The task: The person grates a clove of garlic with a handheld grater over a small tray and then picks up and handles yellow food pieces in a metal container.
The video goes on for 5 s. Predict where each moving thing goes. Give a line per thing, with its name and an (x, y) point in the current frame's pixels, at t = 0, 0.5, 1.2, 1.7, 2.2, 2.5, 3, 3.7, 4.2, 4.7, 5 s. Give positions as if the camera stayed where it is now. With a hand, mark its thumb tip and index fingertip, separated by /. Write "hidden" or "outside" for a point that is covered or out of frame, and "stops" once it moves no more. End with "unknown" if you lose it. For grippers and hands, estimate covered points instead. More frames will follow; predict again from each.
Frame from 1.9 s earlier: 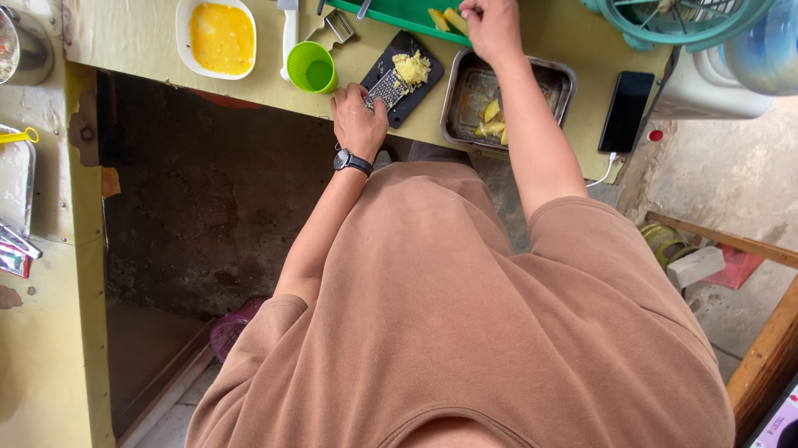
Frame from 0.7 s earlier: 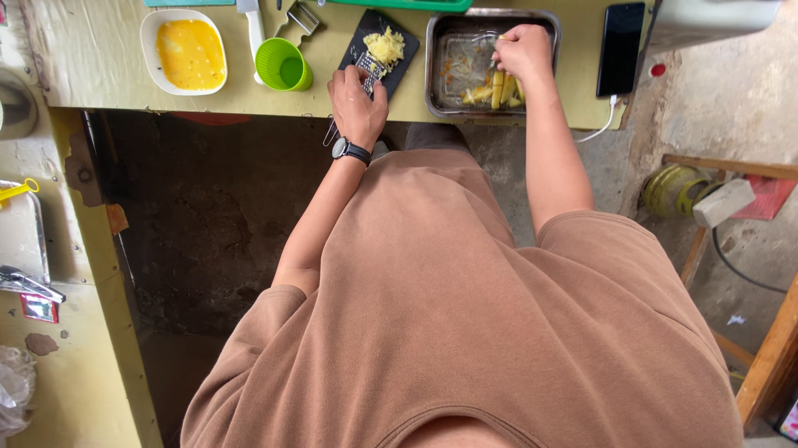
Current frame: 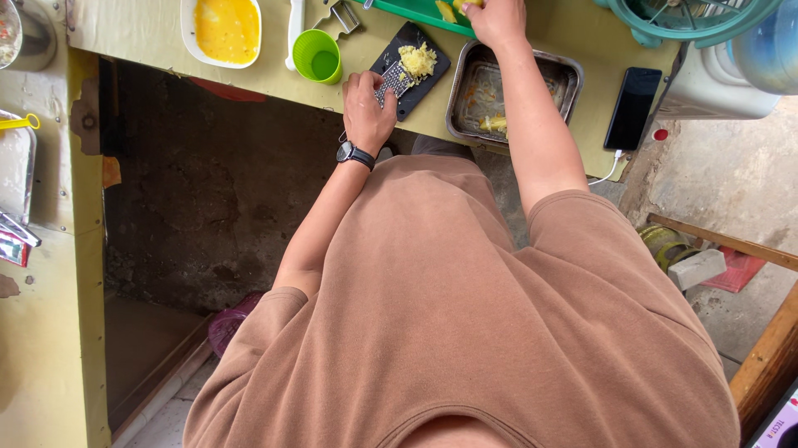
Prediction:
yellow potato wedge: hidden (529, 121) (491, 98) (491, 95) (494, 43) (476, 25) hidden hidden hidden hidden hidden
bunch of yellow potato sticks: (518, 107) (518, 107) (518, 107) (518, 107) (518, 107) (518, 107) (518, 107) (528, 90) (519, 39) (503, 6) hidden
left hand: (389, 90)/(380, 83) (403, 98)/(396, 90) (426, 118)/(430, 96) (424, 114)/(425, 95) (422, 105)/(420, 88) (418, 100)/(416, 84) (428, 106)/(427, 90) (430, 110)/(430, 96) (426, 105)/(424, 94) (429, 106)/(427, 100) (435, 118)/(436, 104)
right hand: (467, 7)/(482, 8) (505, 77)/(516, 73) (481, 114)/(499, 92) (492, 97)/(500, 93) (504, 43)/(506, 43) (492, 14)/(491, 21) (513, 105)/(511, 98) (478, 100)/(488, 93) (499, 26)/(507, 31) (482, 29)/(496, 27) (473, 124)/(482, 112)

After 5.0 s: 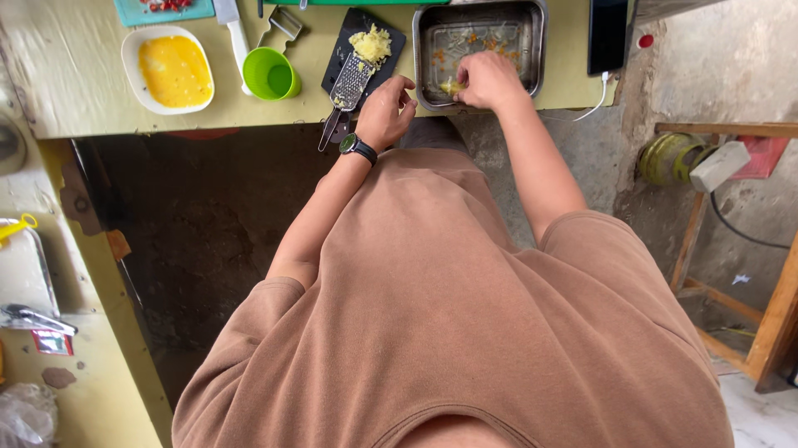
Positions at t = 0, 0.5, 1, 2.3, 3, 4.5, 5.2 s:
pale yellow potato chunk: (453, 88) (459, 73) (452, 70) hidden hidden hidden hidden
rounded yellow potato chunk: (496, 85) (496, 85) (496, 85) (487, 89) (496, 66) hidden hidden
small yellow potato scrap: hidden hidden hidden hidden hidden (496, 91) (481, 54)
right hand: (456, 95)/(462, 81) (447, 86)/(456, 63) (439, 78)/(444, 66) (486, 88)/(502, 66) (490, 76)/(496, 58) (491, 83)/(502, 70) (481, 55)/(482, 53)

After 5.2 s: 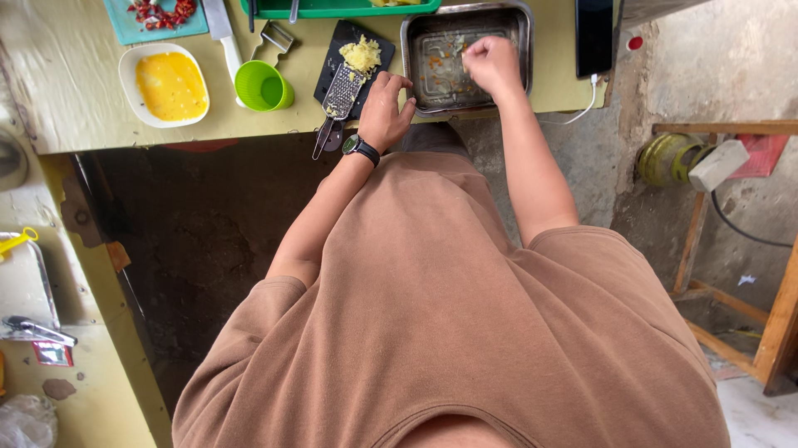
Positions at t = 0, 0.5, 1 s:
small yellow potato scrap: (466, 56) outside hidden
right hand: (466, 57)/(467, 55) outside (480, 65)/(482, 48)

